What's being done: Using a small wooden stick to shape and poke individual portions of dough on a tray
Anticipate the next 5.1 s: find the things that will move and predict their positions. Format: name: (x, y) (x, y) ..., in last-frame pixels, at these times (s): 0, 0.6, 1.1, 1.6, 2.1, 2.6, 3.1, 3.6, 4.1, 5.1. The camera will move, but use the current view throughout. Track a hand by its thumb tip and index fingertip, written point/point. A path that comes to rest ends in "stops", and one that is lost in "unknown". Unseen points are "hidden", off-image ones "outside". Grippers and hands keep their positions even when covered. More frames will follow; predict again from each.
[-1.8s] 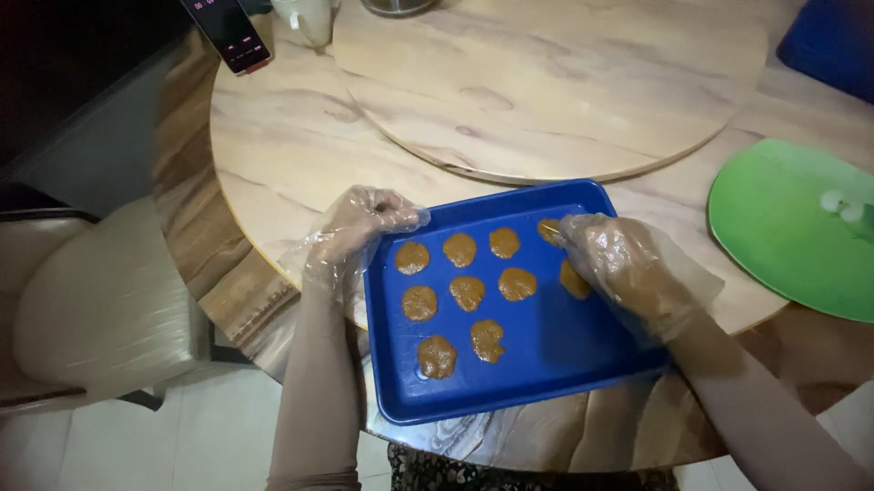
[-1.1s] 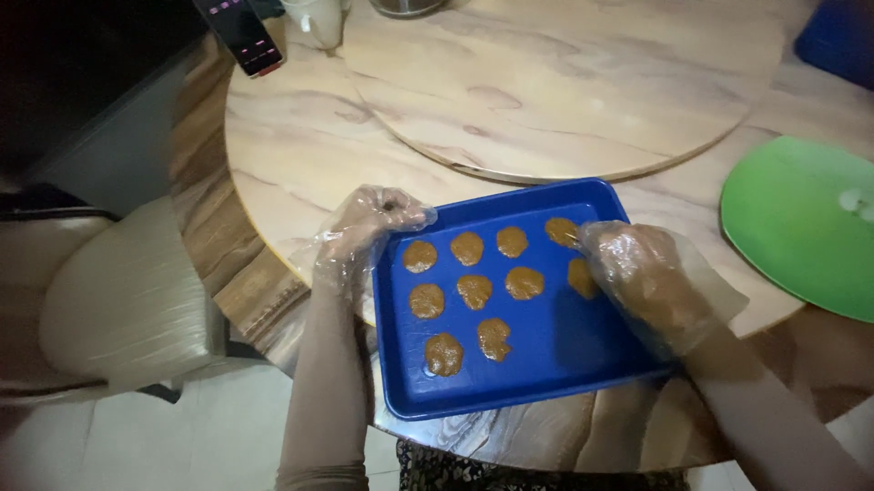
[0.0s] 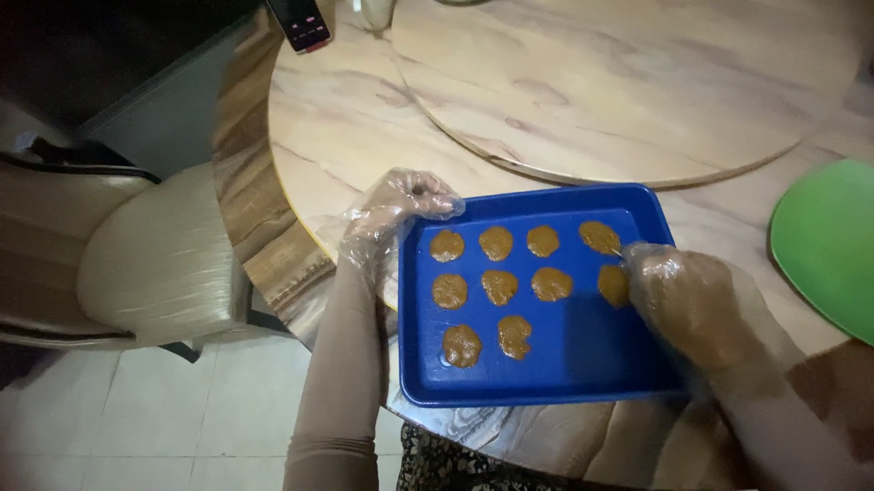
small wooden stick: (616, 252) (608, 246) (604, 252) (603, 239) (607, 227) (614, 230) (615, 243) (624, 246) (610, 256) (586, 251)
right hand: (647, 280)/(643, 266) (670, 267)/(660, 251) (653, 260)/(644, 257) (607, 244)/(628, 258) (609, 253)/(622, 254) (629, 240)/(625, 239) (650, 284)/(641, 261) (644, 249)/(647, 258) (644, 274)/(641, 272) (604, 253)/(620, 270)

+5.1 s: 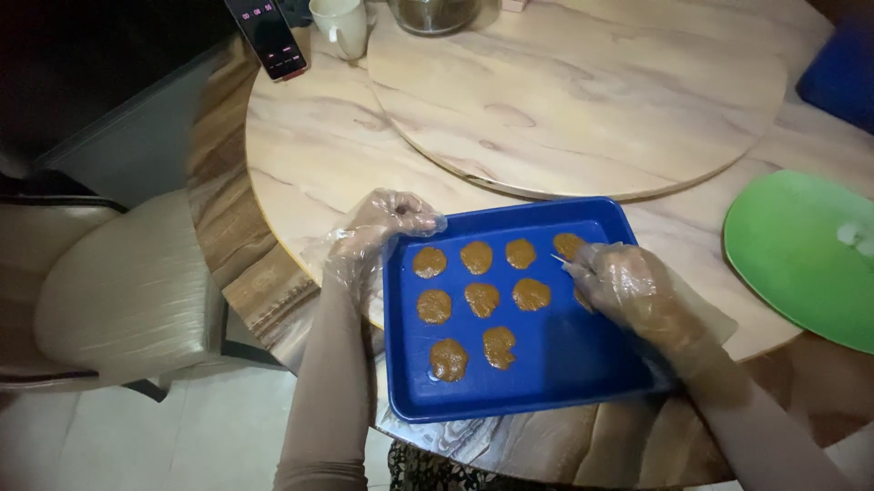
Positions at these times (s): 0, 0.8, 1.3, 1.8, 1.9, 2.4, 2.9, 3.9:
small wooden stick: (560, 261) (575, 246) outside hidden hidden hidden hidden (589, 208)
left hand: (445, 226)/(438, 220) (443, 227)/(437, 221) (447, 223)/(446, 224) (449, 222)/(448, 224) (452, 224)/(449, 224) (462, 224)/(454, 223) stops
right hand: (576, 261)/(592, 277) (586, 257)/(597, 271) outside (771, 143)/(778, 157) (677, 178)/(676, 187) (662, 188)/(665, 176) (826, 147)/(825, 147) (590, 220)/(592, 225)

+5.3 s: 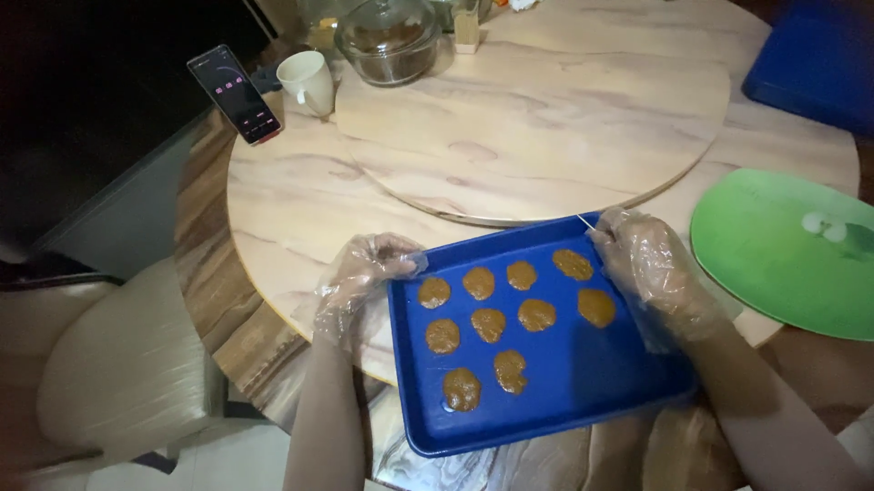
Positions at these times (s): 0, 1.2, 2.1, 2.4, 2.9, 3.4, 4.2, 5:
small wooden stick: (586, 224) (585, 230) (584, 231) (584, 234) (581, 233) (582, 234) (594, 246) (582, 278)
left hand: (427, 269)/(424, 250) (438, 246)/(428, 247) (435, 246)/(428, 249) (435, 249)/(430, 250) (436, 248)/(430, 250) (433, 249)/(428, 248) (432, 248)/(428, 253) (425, 246)/(419, 252)
right hand: (590, 238)/(599, 240) (590, 243)/(596, 248) (590, 245)/(594, 248) (590, 245)/(595, 249) (590, 246)/(597, 250) (590, 245)/(600, 250) (601, 258)/(605, 272) (580, 290)/(595, 302)

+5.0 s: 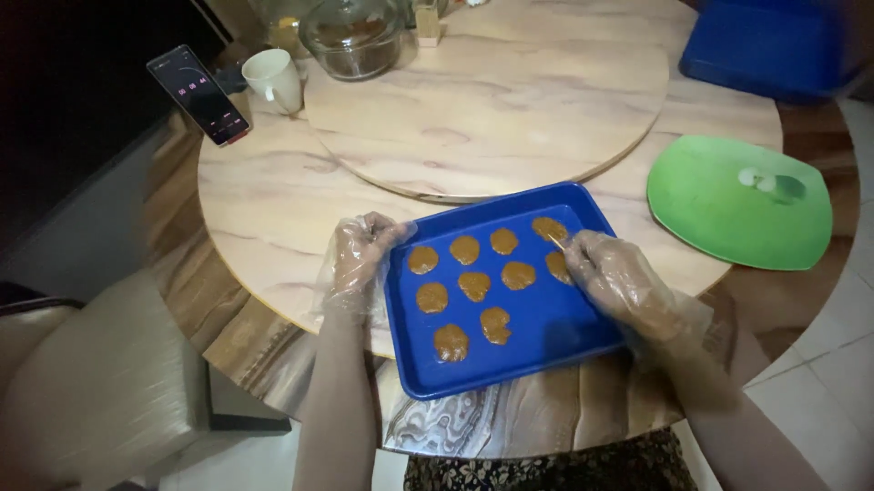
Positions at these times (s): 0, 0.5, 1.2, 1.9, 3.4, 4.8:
small wooden stick: (557, 243) (563, 248) (558, 267) (559, 268) (577, 279) (571, 285)
right hand: (557, 253)/(570, 264) (575, 254)/(578, 255) (566, 272)/(576, 283) (573, 273)/(582, 291) (593, 287)/(600, 317) (600, 299)/(597, 314)

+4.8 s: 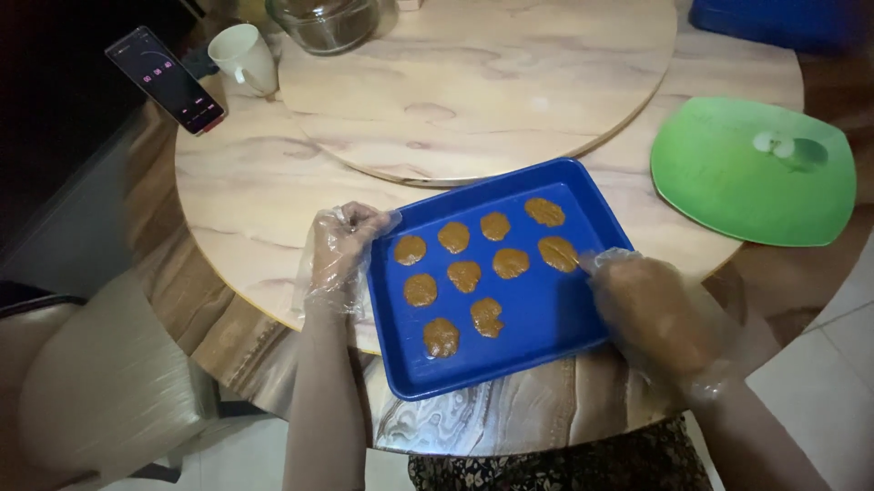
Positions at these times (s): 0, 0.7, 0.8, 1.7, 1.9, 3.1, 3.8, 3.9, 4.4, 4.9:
small wooden stick: (574, 262) (585, 258) (577, 251) (579, 263) (579, 257) (567, 251) (567, 243) (563, 247) (563, 242) (557, 239)
right hand: (605, 276)/(602, 291) (621, 282)/(596, 273) (617, 279)/(589, 256) (621, 290)/(610, 259) (632, 282)/(620, 252) (611, 259)/(603, 239) (600, 258)/(588, 242) (600, 256)/(587, 240) (602, 259)/(583, 234) (596, 253)/(577, 227)

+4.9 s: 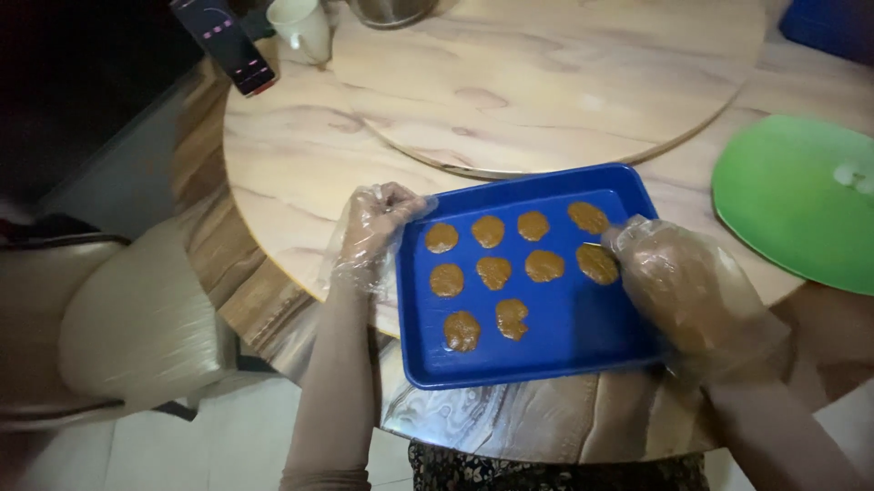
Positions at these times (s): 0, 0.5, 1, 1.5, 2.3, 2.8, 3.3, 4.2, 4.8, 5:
small wooden stick: (594, 244) (597, 250) (594, 252) (610, 252) (617, 271) (617, 273) (602, 250) stops
right hand: (635, 265)/(618, 235) (659, 263)/(649, 248) (635, 264)/(620, 247) (644, 257)/(631, 243) (663, 286)/(650, 293) (667, 292)/(660, 301) (632, 270)/(633, 240) (630, 258)/(637, 261) (629, 253)/(640, 259) (625, 252)/(637, 258)

